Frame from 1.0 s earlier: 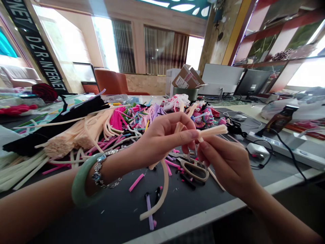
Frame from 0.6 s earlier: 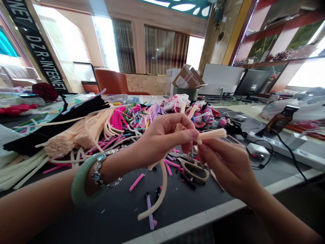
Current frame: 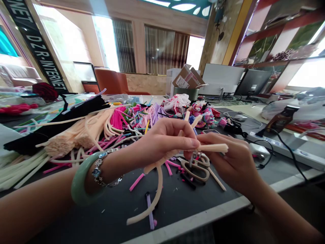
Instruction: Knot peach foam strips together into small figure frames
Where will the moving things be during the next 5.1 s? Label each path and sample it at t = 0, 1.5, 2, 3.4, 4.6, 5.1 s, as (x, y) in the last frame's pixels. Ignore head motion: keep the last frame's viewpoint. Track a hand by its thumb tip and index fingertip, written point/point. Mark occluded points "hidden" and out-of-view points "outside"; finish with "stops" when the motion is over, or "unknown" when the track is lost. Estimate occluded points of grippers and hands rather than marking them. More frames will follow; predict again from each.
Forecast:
knotted peach foam strips: (196, 147) (191, 142) (190, 136) (189, 136) (190, 137) (188, 140)
left hand: (201, 145)/(201, 148) (195, 144)/(188, 144) (194, 140)/(188, 141) (190, 141)/(185, 138) (191, 141)/(183, 143) (193, 147)/(181, 149)
right hand: (201, 147)/(193, 147) (205, 149)/(200, 146) (207, 147)/(201, 145) (200, 144)/(203, 154) (203, 147)/(203, 133) (203, 150)/(196, 146)

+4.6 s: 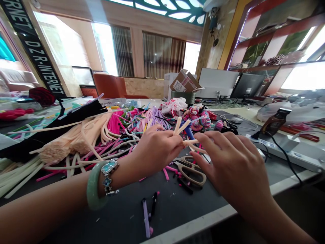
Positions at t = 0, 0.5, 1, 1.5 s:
left hand: (186, 146)/(179, 148) (188, 152)/(177, 154) (189, 152)/(177, 153) (187, 150)/(175, 152)
right hand: (197, 152)/(198, 138) (198, 154)/(191, 151) stops

